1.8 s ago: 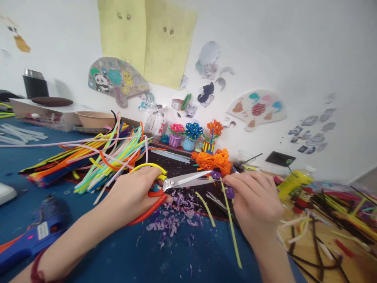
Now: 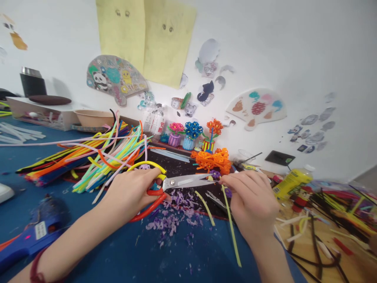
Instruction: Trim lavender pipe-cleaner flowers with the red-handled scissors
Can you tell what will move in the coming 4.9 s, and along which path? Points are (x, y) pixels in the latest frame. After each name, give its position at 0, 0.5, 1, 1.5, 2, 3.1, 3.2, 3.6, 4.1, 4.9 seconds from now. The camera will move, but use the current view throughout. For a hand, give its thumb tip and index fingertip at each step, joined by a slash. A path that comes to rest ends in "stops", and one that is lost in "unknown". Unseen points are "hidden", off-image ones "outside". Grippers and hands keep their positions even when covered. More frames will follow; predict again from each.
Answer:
scissors with red and yellow handles: (167, 184) (167, 185) (167, 184) (168, 185) (168, 187) (155, 168) (154, 166) (158, 173) (150, 167) (133, 156)
lavender pipe-cleaner flower with thin stem: hidden hidden hidden hidden hidden (212, 180) (208, 180) (193, 189) (198, 193) (204, 185)
left hand: (165, 192)/(158, 182) (164, 192)/(153, 192) (167, 198)/(159, 185) (166, 194)/(158, 186) (166, 198)/(155, 192) (161, 179)/(154, 182) (163, 174)/(158, 180) (175, 177)/(167, 195) (168, 174)/(159, 183) (149, 156)/(147, 167)
right hand: (237, 181)/(221, 184) (239, 180)/(221, 184) (238, 180)/(221, 184) (237, 183)/(218, 185) (237, 182)/(219, 185) (228, 180)/(218, 186) (221, 181)/(214, 188) (200, 189)/(196, 197) (200, 184)/(192, 177) (198, 186)/(195, 179)

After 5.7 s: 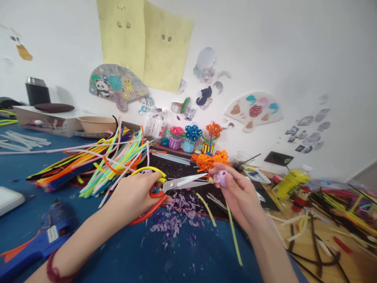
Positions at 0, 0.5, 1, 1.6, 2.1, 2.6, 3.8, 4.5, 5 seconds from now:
scissors with red and yellow handles: (167, 186) (166, 185) (166, 186) (167, 187) (167, 187) (168, 190) (178, 194) stops
lavender pipe-cleaner flower with thin stem: (220, 178) (222, 178) (222, 179) (222, 179) (223, 177) (225, 173) (236, 169) stops
left hand: (166, 193)/(157, 188) (166, 195)/(155, 190) (166, 197)/(152, 192) (169, 200)/(159, 189) (167, 194)/(156, 193) (170, 203)/(155, 199) (182, 206)/(168, 202) (179, 201)/(168, 203) (178, 200)/(165, 204)
right hand: (226, 174)/(217, 167) (229, 175)/(220, 168) (229, 174)/(220, 169) (228, 174)/(219, 171) (233, 175)/(221, 166) (215, 178)/(213, 179) (227, 172)/(222, 173) stops

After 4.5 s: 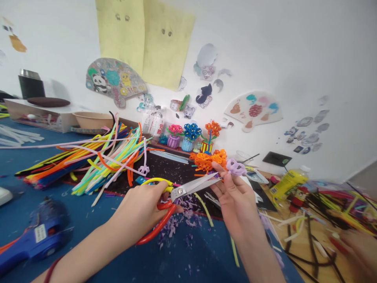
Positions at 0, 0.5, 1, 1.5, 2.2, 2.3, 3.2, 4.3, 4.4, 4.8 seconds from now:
left hand: (175, 201)/(164, 202) (175, 200)/(161, 204) (174, 198)/(155, 204) (175, 203)/(163, 203) (176, 206)/(161, 203) (177, 206)/(161, 203) (176, 203)/(158, 208) (177, 207)/(162, 206) stops

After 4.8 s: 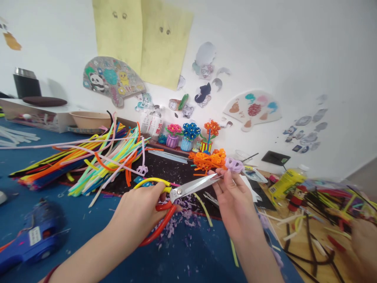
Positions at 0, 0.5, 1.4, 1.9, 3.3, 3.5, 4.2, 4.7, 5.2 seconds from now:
scissors with red and yellow handles: (174, 194) (172, 189) (158, 178) (148, 174) (170, 177) (180, 199) (176, 193) stops
lavender pipe-cleaner flower with thin stem: (234, 165) (234, 164) (187, 180) (172, 192) (219, 167) (225, 167) (225, 169) (223, 168) (217, 168)
left hand: (176, 204)/(160, 204) (173, 199)/(156, 206) (168, 175)/(172, 194) (179, 187)/(170, 187) (175, 204)/(166, 190) (178, 210)/(167, 204) (168, 202)/(163, 194) (163, 202)/(160, 199) (168, 201)/(159, 204)
right hand: (227, 172)/(225, 173) (227, 170)/(225, 174) (191, 189)/(189, 197) (177, 209)/(178, 219) (198, 187)/(204, 193) (202, 187)/(207, 189) (205, 185)/(211, 196) (205, 185)/(211, 196) (201, 182)/(208, 195)

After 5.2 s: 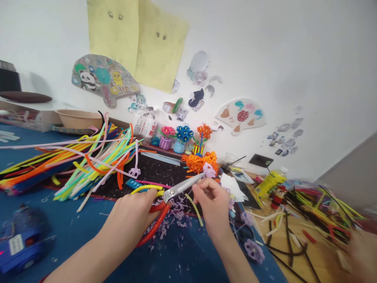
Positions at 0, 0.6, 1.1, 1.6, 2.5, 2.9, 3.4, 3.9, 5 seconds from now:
lavender pipe-cleaner flower with thin stem: (209, 171) (206, 165) (209, 165) (209, 165) (210, 167) (214, 171) (213, 171) (210, 168) (202, 166)
left hand: (161, 203)/(152, 207) (166, 202)/(157, 206) (170, 206)/(158, 213) (166, 205)/(156, 214) (169, 207)/(153, 213) (166, 206)/(155, 201) (167, 206)/(153, 205) (166, 207)/(154, 210) (167, 207)/(153, 217)
right hand: (194, 185)/(200, 196) (194, 180)/(192, 183) (194, 182)/(191, 187) (194, 182)/(191, 186) (195, 181)/(194, 185) (197, 185)/(197, 189) (196, 185)/(194, 187) (196, 185)/(194, 189) (191, 184)/(191, 188)

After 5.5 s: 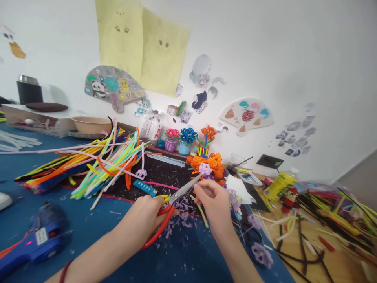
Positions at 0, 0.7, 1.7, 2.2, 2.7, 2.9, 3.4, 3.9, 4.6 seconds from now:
scissors with red and yellow handles: (172, 200) (153, 173) (142, 171) (148, 174) (150, 174) (155, 173) (167, 188) (163, 183) (162, 186)
lavender pipe-cleaner flower with thin stem: (205, 170) (192, 172) (176, 189) (178, 190) (180, 187) (220, 172) (236, 198) (237, 195) (237, 195)
left hand: (174, 207)/(160, 218) (170, 183)/(163, 192) (174, 188)/(163, 184) (176, 191)/(166, 187) (175, 191)/(166, 184) (176, 192)/(167, 191) (179, 207)/(170, 203) (173, 195)/(163, 194) (170, 198)/(161, 197)
right hand: (194, 185)/(194, 189) (185, 194)/(185, 199) (175, 203)/(176, 208) (181, 202)/(174, 205) (188, 196)/(183, 206) (222, 181)/(222, 185) (240, 202)/(242, 209) (246, 209)/(248, 208) (245, 203)/(247, 200)

